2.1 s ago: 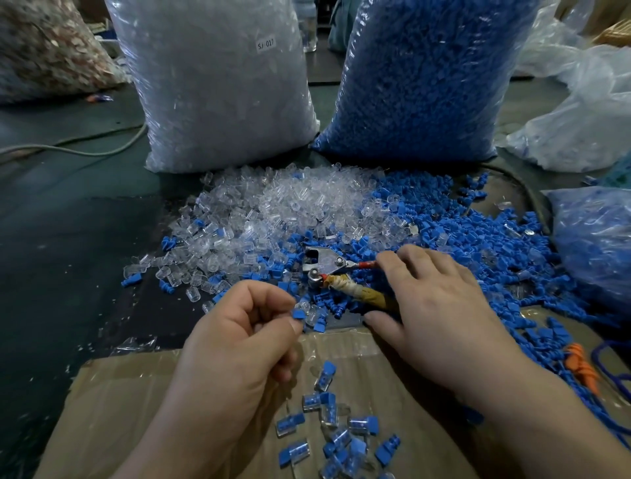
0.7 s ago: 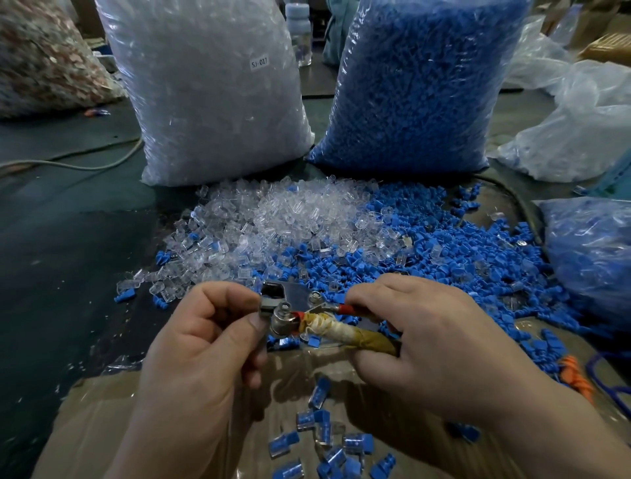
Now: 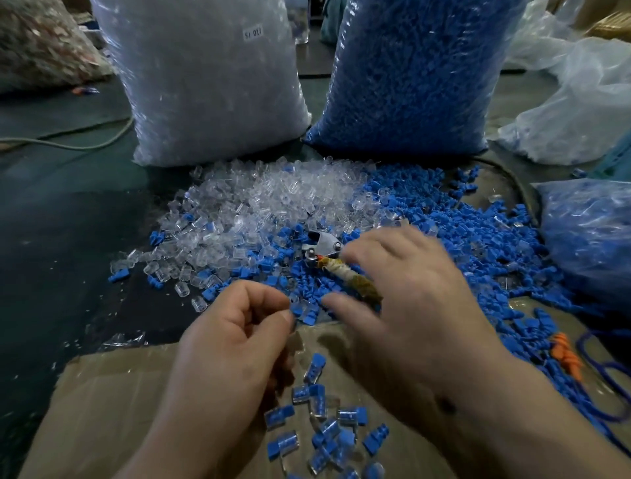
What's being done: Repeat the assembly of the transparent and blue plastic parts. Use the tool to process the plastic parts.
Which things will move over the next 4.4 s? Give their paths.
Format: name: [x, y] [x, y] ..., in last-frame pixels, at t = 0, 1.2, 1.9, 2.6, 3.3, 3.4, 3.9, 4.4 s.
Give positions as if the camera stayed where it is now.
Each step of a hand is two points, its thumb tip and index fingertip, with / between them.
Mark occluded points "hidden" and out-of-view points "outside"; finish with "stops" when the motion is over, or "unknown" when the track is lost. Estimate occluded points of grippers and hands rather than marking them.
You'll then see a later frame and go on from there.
pliers with red and yellow taped handles: [345, 265] [358, 260] stops
assembled blue and clear plastic piece: [294, 312] [302, 360] hidden hidden hidden hidden hidden hidden
small clear plastic housing: hidden hidden hidden [302, 295] [293, 296] [288, 291] [286, 299] [312, 312]
small blue plastic insert: hidden hidden hidden [308, 306] [307, 294] [311, 287] [327, 274] [317, 292]
left hand: [292, 310]/[296, 300] [302, 364]/[296, 353] [294, 322]/[292, 295] [299, 312]/[317, 279] [306, 310]/[303, 282] [299, 311]/[297, 279] [305, 329]/[285, 300] [305, 321]/[311, 303]
right hand: [322, 289]/[336, 258] [307, 336]/[321, 341] [290, 312]/[309, 302] [310, 296]/[299, 299] [300, 307]/[294, 297] [306, 299]/[302, 283] [331, 275]/[319, 255] [320, 293]/[304, 289]

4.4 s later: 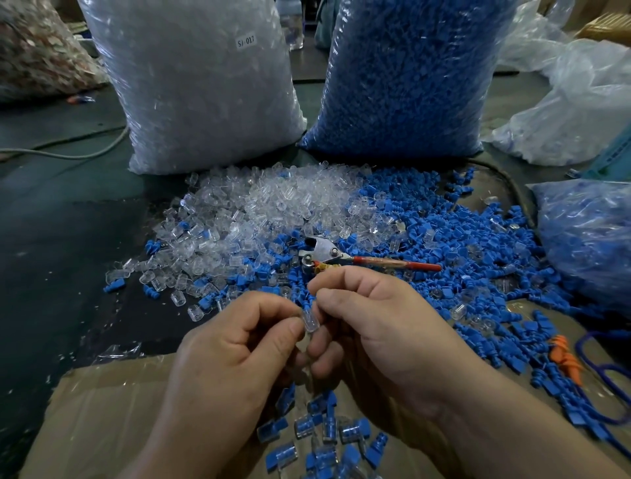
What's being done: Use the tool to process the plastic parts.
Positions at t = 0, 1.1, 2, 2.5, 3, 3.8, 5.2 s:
pliers with red and yellow taped handles: [351, 262] [351, 262] [351, 262] [351, 268] [325, 271] [318, 303] [339, 270]
small clear plastic housing: [309, 320] [289, 308] [294, 311] hidden hidden hidden hidden
small blue plastic insert: [314, 299] [293, 312] [291, 316] [282, 311] [261, 290] [250, 291] [289, 318]
left hand: [301, 329]/[307, 310] [292, 326]/[288, 309] [296, 337]/[291, 317] [279, 321]/[280, 314] [256, 307]/[255, 289] [245, 309]/[249, 289] [286, 318]/[288, 303]
right hand: [317, 299]/[300, 296] [297, 309]/[285, 299] [307, 322]/[291, 282] [356, 290]/[364, 241] [353, 307]/[337, 252] [347, 337]/[320, 271] [324, 297]/[336, 265]

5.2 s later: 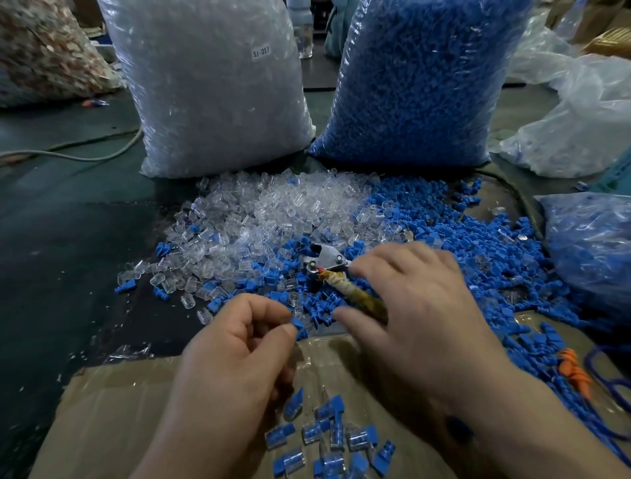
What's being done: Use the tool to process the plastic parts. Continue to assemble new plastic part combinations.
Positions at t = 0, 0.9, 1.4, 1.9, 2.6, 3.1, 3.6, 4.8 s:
small clear plastic housing: hidden [296, 357] [282, 400] stops
small blue plastic insert: [296, 324] [307, 358] [294, 404] stops
small clear plastic housing: hidden hidden hidden hidden [307, 309] [306, 311] hidden [296, 323]
left hand: [293, 324]/[296, 309] [313, 366]/[306, 349] [292, 335]/[273, 293] [292, 335]/[307, 303] [305, 325]/[312, 294] [306, 323]/[311, 288] [312, 328]/[317, 287] [294, 327]/[293, 322]
right hand: [331, 304]/[343, 273] [323, 331]/[355, 360] [296, 354]/[325, 323] [285, 329]/[293, 308] [313, 313]/[290, 302] [311, 311]/[292, 299] [303, 319]/[277, 304] [284, 336]/[298, 320]

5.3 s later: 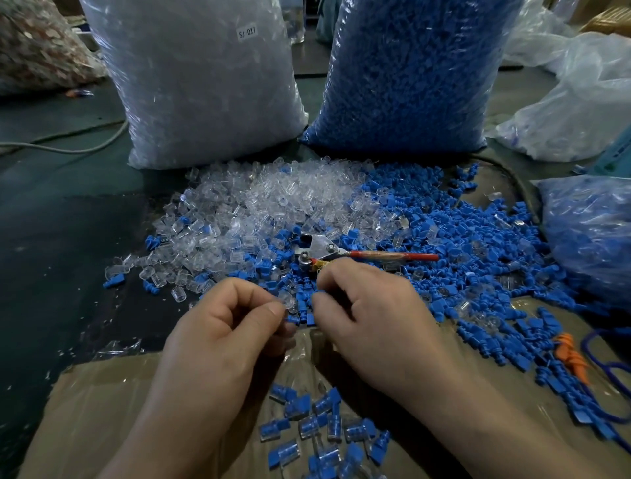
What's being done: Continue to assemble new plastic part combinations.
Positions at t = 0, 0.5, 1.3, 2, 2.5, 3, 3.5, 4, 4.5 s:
pliers with red and yellow taped handles: [349, 256] [349, 256] [349, 256] [341, 245] [318, 297] [320, 303] [335, 274] [329, 260] [329, 260]
small clear plastic housing: [285, 304] [290, 307] hidden hidden hidden hidden hidden [293, 305] [309, 336]
small blue plastic insert: hidden [295, 306] [287, 309] [263, 292] [250, 289] [252, 293] [288, 313] [294, 308] [317, 338]
left hand: [280, 306]/[282, 308] [286, 314]/[293, 298] [287, 318]/[285, 304] [261, 309]/[259, 291] [247, 311]/[251, 290] [250, 300]/[249, 287] [281, 316]/[285, 308] [278, 306]/[287, 291] [312, 339]/[318, 334]
right hand: [311, 293]/[321, 303] [299, 304]/[288, 296] [314, 323]/[299, 243] [360, 286]/[357, 232] [349, 334]/[325, 267] [338, 335]/[326, 297] [328, 301]/[352, 249] [312, 320]/[309, 312] [322, 341]/[336, 367]

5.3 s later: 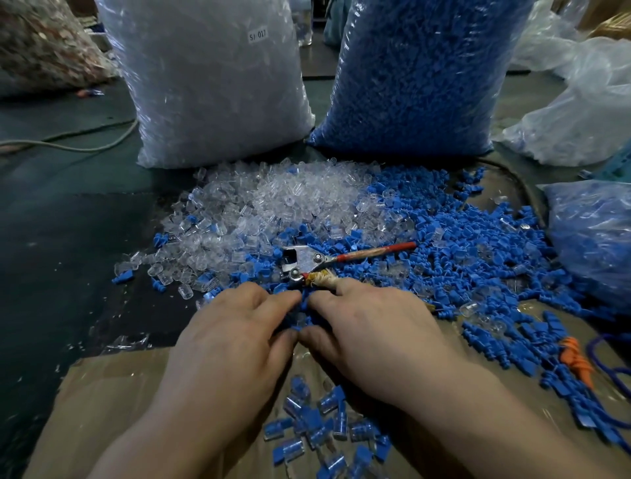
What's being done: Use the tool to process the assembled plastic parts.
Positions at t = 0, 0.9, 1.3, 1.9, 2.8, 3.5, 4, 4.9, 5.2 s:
pliers with red and yellow taped handles: [337, 270] [337, 270] [337, 270] [337, 270] [337, 270] [333, 270] [338, 278] [318, 293] [323, 297]
small clear plastic housing: hidden [281, 287] [288, 292] [293, 296] [297, 309] hidden hidden hidden hidden
small blue plastic insert: hidden hidden [318, 296] [336, 297] [300, 303] [287, 304] [273, 294] [257, 283] [263, 287]
left hand: [303, 329]/[302, 286] [284, 304]/[279, 266] [286, 307]/[284, 285] [292, 314]/[289, 296] [301, 313]/[297, 300] [283, 314]/[285, 303] [269, 305]/[274, 299] [250, 300]/[257, 284] [269, 296]/[263, 288]
right hand: [288, 324]/[304, 299] [324, 293]/[313, 286] [317, 300]/[305, 291] [342, 291]/[315, 296] [303, 308]/[300, 308] [340, 297]/[347, 237] [349, 304]/[350, 255] [347, 333]/[328, 269] [338, 328]/[326, 289]

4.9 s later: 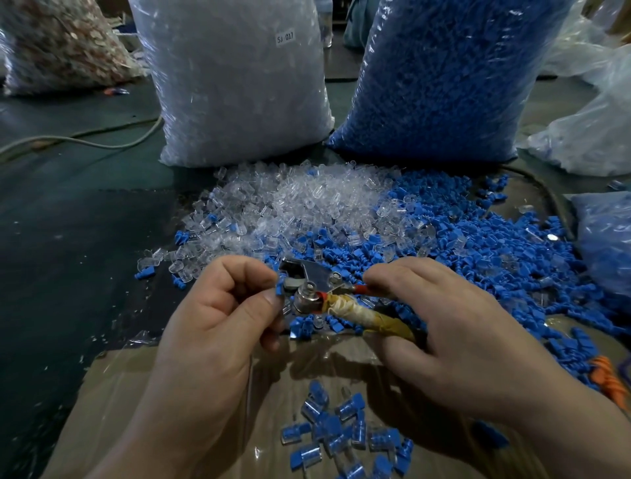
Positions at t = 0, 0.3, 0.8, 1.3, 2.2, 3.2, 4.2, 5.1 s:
pliers with red and yellow taped handles: [345, 302] [349, 306] [368, 281] [382, 269] stops
small blue plastic insert: [279, 287] [285, 292] [302, 313] [322, 317] hidden hidden hidden hidden
small blue plastic insert: hidden hidden hidden hidden hidden hidden [329, 304] [347, 296]
left hand: [272, 305]/[280, 289] [291, 301]/[285, 292] [294, 315]/[300, 303] [324, 322]/[326, 312] [323, 383]/[315, 366] [331, 333]/[330, 297] [319, 324]/[319, 312] [250, 265]/[280, 275]
right hand: [370, 343]/[351, 276] [362, 338]/[348, 295] [363, 305]/[385, 265] [329, 317]/[333, 325] [344, 331]/[381, 332] [332, 307]/[321, 300] [336, 300]/[316, 295] [343, 300]/[358, 298]

